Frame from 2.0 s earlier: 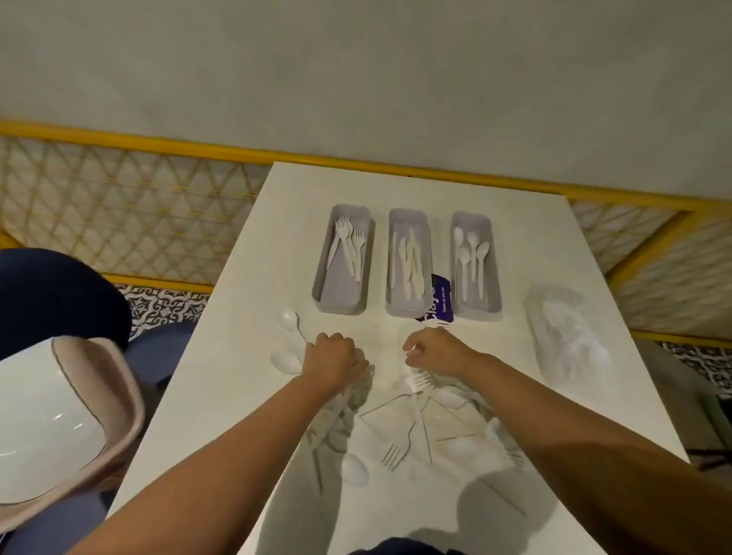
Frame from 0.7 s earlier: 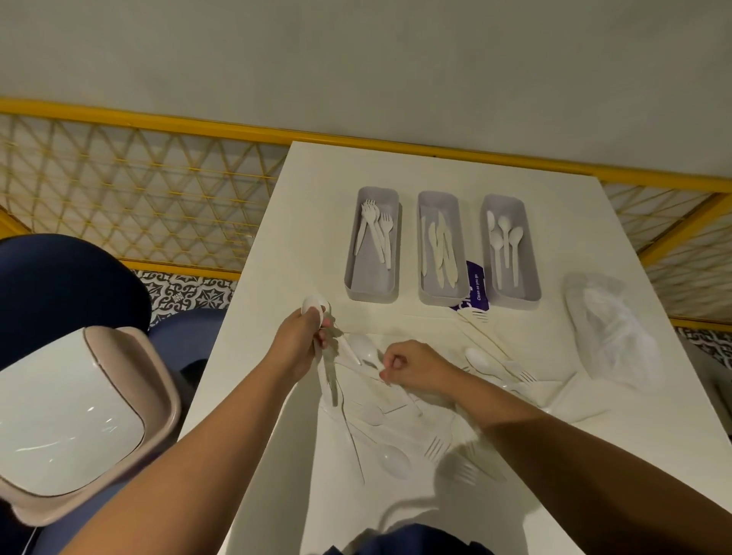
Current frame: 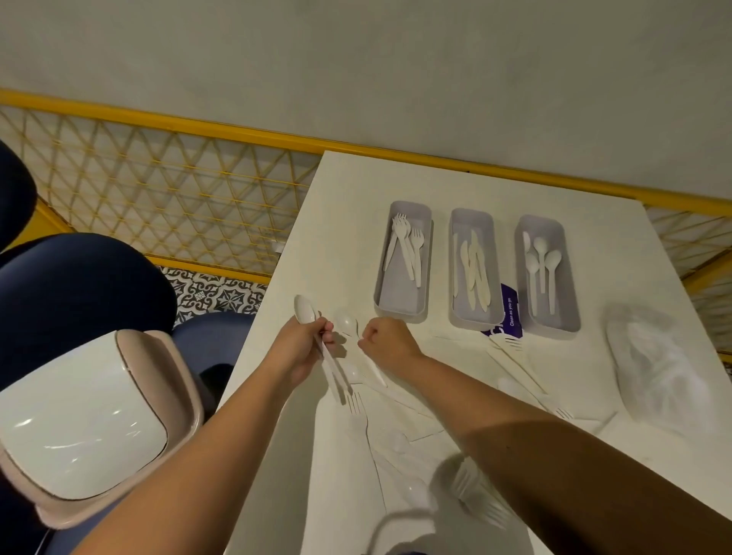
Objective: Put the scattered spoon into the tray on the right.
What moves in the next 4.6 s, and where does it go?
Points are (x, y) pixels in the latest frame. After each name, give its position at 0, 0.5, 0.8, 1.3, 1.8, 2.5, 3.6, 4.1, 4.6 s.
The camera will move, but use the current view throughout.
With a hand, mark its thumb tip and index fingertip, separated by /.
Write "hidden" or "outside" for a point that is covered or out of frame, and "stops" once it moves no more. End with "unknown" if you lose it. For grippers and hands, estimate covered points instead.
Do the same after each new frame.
white plastic spoon: (321, 346) (321, 347) (362, 335) (461, 275) (574, 254) (550, 260) hidden hidden hidden
white plastic spoon: (324, 346) (322, 347) (365, 335) (461, 275) (574, 254) (550, 260) hidden hidden hidden
white plastic spoon: (359, 343) (355, 327) (374, 339) (458, 275) (572, 254) (529, 259) stops
white plastic spoon: hidden hidden hidden hidden (526, 400) (526, 400) (503, 380) (510, 383) (503, 344)
white plastic spoon: hidden hidden hidden hidden (547, 422) (547, 422) (542, 424) (547, 422) (545, 370)
left hand: (323, 323)/(326, 326) (316, 304)/(326, 315) (358, 276)/(370, 292) (455, 256)/(458, 259) (536, 280)/(522, 263) (533, 295)/(532, 267) (506, 379)/(486, 377) (493, 366)/(494, 377) (490, 330)/(486, 334)
right hand: (362, 341)/(365, 346) (353, 336)/(362, 340) (361, 321)/(362, 332) (474, 286)/(465, 292) (578, 269)/(563, 274) (552, 280)/(545, 273) (543, 432)/(534, 416) (547, 415)/(538, 400) (543, 379)/(566, 390)

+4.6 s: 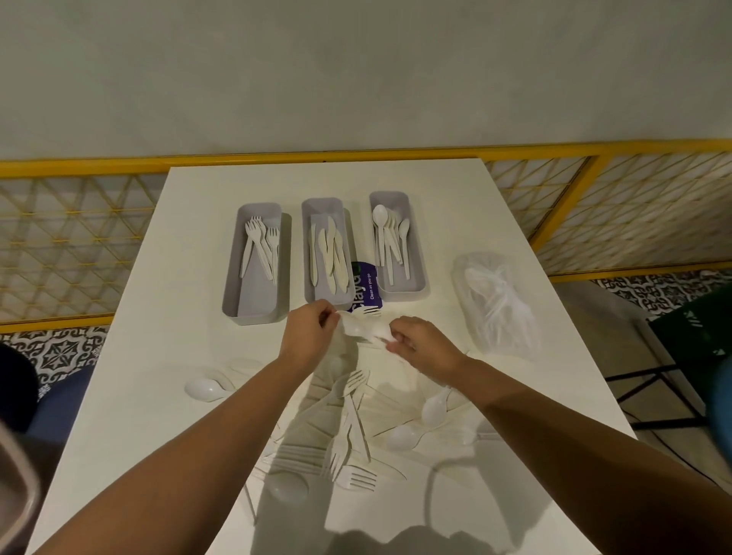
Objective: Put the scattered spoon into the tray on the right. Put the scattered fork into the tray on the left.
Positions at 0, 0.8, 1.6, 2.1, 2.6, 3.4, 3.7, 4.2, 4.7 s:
white plastic spoon: (349, 320) (370, 308) (363, 351) (358, 344) (380, 321) (404, 221) (406, 220) (400, 221) (398, 228)
white plastic spoon: (383, 334) (372, 310) (366, 351) (362, 344) (382, 321) (404, 221) (406, 220) (400, 221) (398, 228)
white plastic spoon: (443, 395) (443, 395) (438, 395) (388, 327) (385, 320) (404, 222) (406, 220) (400, 221) (398, 228)
left hand: (334, 310)/(335, 315) (371, 288)/(381, 290) (366, 296)/(371, 307) (356, 280)/(370, 297) (361, 251)/(385, 266) (373, 224)/(378, 225) (377, 260)/(378, 237) (372, 261)/(380, 236) (364, 295)/(366, 292)
right hand: (386, 343)/(398, 348) (377, 309)/(363, 319) (439, 397)/(430, 390) (385, 312)/(393, 314) (368, 280)/(381, 267) (412, 239)/(400, 242) (408, 236)/(410, 223) (396, 243)/(392, 224) (387, 301)/(381, 307)

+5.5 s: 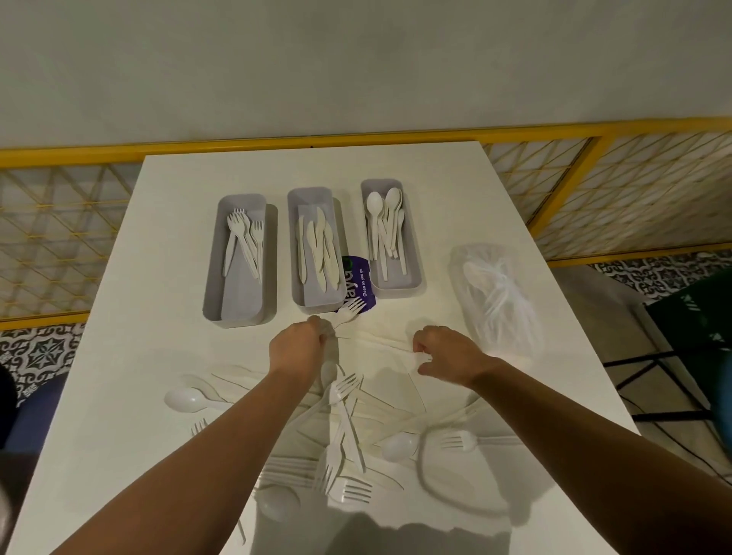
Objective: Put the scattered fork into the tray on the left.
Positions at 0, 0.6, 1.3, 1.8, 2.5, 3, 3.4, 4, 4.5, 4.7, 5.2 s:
white plastic fork: (333, 323) (329, 318) (321, 328) (294, 339) (318, 352) (335, 397) (311, 398) (276, 363) (266, 358) (260, 348) (246, 329)
white plastic fork: (395, 349) (382, 341) (332, 314) (297, 337) (321, 350) (337, 394) (313, 395) (279, 360) (269, 356) (263, 346) (249, 327)
white plastic fork: (324, 402) (324, 402) (324, 402) (320, 404) (326, 355) (340, 395) (315, 397) (276, 362) (267, 358) (261, 348) (246, 328)
white plastic fork: (336, 441) (336, 441) (336, 441) (336, 441) (336, 441) (336, 441) (336, 441) (336, 441) (327, 438) (304, 385) (263, 319)
left hand: (316, 327)/(319, 324) (301, 324)/(318, 318) (322, 333)/(329, 347) (296, 344)/(300, 365) (318, 346)/(329, 365) (351, 377)/(354, 401) (324, 374)/(326, 404) (282, 353)/(286, 386) (271, 351)/(287, 365) (264, 339)/(281, 353) (250, 304)/(277, 323)
right hand: (416, 365)/(415, 349) (401, 316)/(383, 319) (341, 288)/(347, 277) (339, 403)/(340, 375) (342, 344)/(347, 341) (367, 353)/(381, 346) (342, 358)/(346, 364) (329, 425)/(314, 419) (322, 443)/(318, 438) (294, 396)/(293, 389) (267, 297)/(266, 305)

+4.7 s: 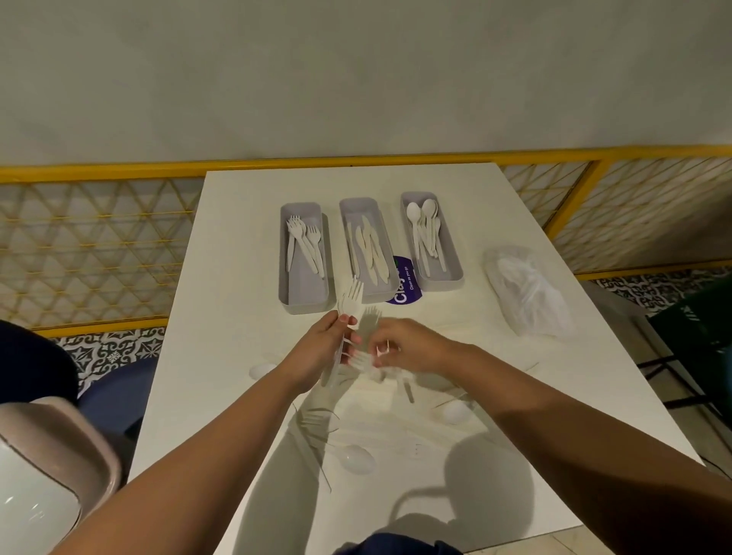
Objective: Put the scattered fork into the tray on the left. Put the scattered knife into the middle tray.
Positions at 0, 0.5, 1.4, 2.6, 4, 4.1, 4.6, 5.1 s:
white plastic fork: (344, 320) (336, 301) (294, 240) (307, 229) (309, 240) (309, 240) (309, 240) hidden
white plastic fork: (344, 320) (336, 301) (294, 240) (307, 229) (309, 240) (309, 240) (309, 240) hidden
white plastic fork: (344, 320) (335, 300) (294, 238) (306, 228) (309, 240) (309, 240) (309, 240) hidden
white plastic fork: (377, 355) (346, 297) (298, 243) (308, 230) (309, 240) (309, 240) (309, 240) hidden
cream plastic knife: hidden hidden hidden hidden (315, 352) (315, 352) (330, 345) (338, 334)
cream plastic knife: hidden hidden hidden hidden hidden hidden (322, 392) (314, 368)
left hand: (346, 314)/(359, 326) (336, 283)/(359, 299) (300, 236)/(309, 233) (283, 273)/(278, 261) (260, 339)/(271, 340) (264, 340)/(265, 339) (289, 341)/(280, 336) (300, 347)/(296, 352)
right hand: (373, 362)/(370, 357) (351, 277)/(353, 282) (305, 255)/(304, 241) (304, 252)/(315, 233) (346, 374)/(332, 345) (349, 366)/(337, 342) (355, 348)/(352, 336) (360, 343)/(353, 330)

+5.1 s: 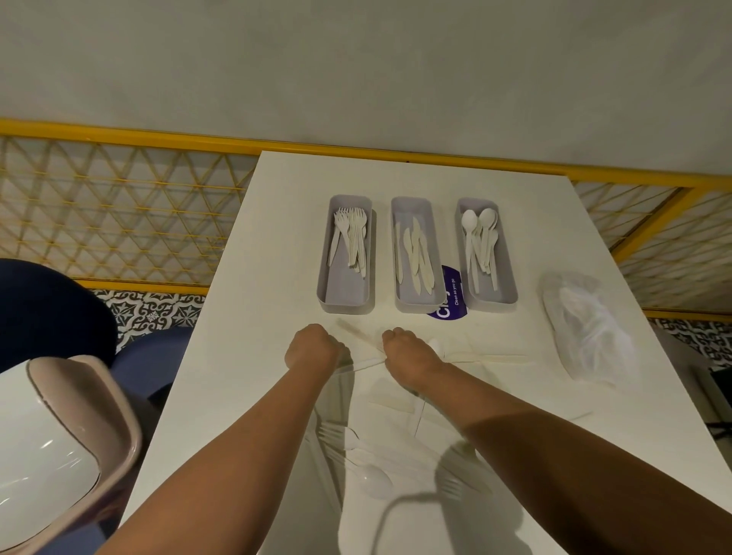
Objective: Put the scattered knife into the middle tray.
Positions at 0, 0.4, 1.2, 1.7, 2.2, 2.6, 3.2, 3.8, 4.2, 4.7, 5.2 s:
cream plastic knife: (372, 341) (388, 328) (419, 304) (395, 306) (399, 301) (406, 300) (406, 298) (425, 285) (410, 253) (426, 237) (408, 233)
cream plastic knife: (342, 372) (355, 352) (412, 291) (392, 306) (399, 301) (406, 300) (406, 298) (425, 285) (410, 253) (426, 237) (408, 233)
cream plastic knife: (489, 358) (489, 358) (489, 358) (489, 358) (496, 359) (477, 356) (460, 347) (434, 272) (399, 256) (423, 240) (410, 233)
left hand: (331, 348)/(327, 353) (351, 341)/(344, 347) (401, 269)/(408, 269) (403, 287)/(414, 299) (415, 292)/(418, 302) (419, 293)/(423, 302) (420, 290)/(422, 301) (432, 255)/(453, 271) (420, 251)/(432, 262) (405, 251)/(392, 238) (398, 269)/(392, 243)
right hand: (394, 354)/(388, 338) (412, 349)/(406, 331) (418, 307)/(407, 300) (432, 333)/(419, 337) (508, 356)/(501, 340) (488, 360)/(491, 354) (483, 356)/(482, 343) (441, 286)/(434, 290) (421, 272)/(417, 258) (420, 249)/(418, 256) (404, 252)/(412, 247)

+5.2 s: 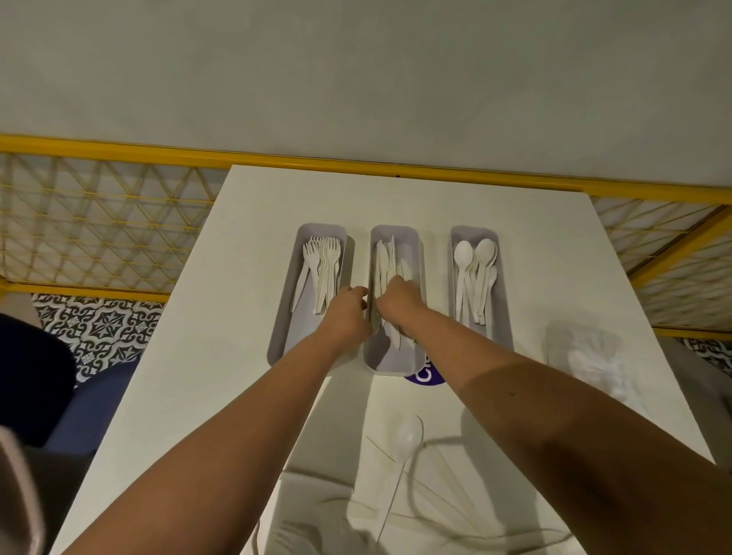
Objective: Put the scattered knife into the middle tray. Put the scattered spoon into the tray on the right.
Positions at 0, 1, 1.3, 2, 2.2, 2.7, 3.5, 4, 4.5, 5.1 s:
cream plastic knife: (385, 275) (385, 299) (385, 299) hidden hidden hidden hidden hidden hidden hidden
cream plastic knife: (385, 275) (385, 299) (385, 299) hidden hidden hidden hidden hidden hidden hidden
cream plastic knife: (390, 272) (391, 300) (391, 300) hidden hidden hidden hidden hidden hidden hidden
white plastic spoon: (400, 469) (400, 469) (402, 471) (424, 475) (404, 496) (406, 468) (350, 476) (317, 475) (343, 468) (336, 476)
cream plastic knife: hidden hidden hidden outside outside outside outside (407, 476) (424, 486) hidden
white plastic spoon: hidden outside outside outside outside outside outside outside outside (399, 518)
left hand: (370, 321)/(367, 287) (367, 395)/(369, 385) (360, 435)/(365, 430) (440, 442)/(445, 463) (437, 444)/(437, 471) (435, 458)/(442, 452) (375, 429)/(385, 444) (338, 433)/(347, 444) (363, 430)/(372, 437) (350, 428)/(367, 443)
right hand: (380, 298)/(393, 288) (398, 422)/(400, 389) (422, 432)/(423, 413) (442, 442)/(446, 423) (476, 509)/(473, 490) outside/(499, 543) (369, 467)/(371, 469) (417, 471)/(403, 457) outside/(472, 545) (397, 456)/(420, 500)

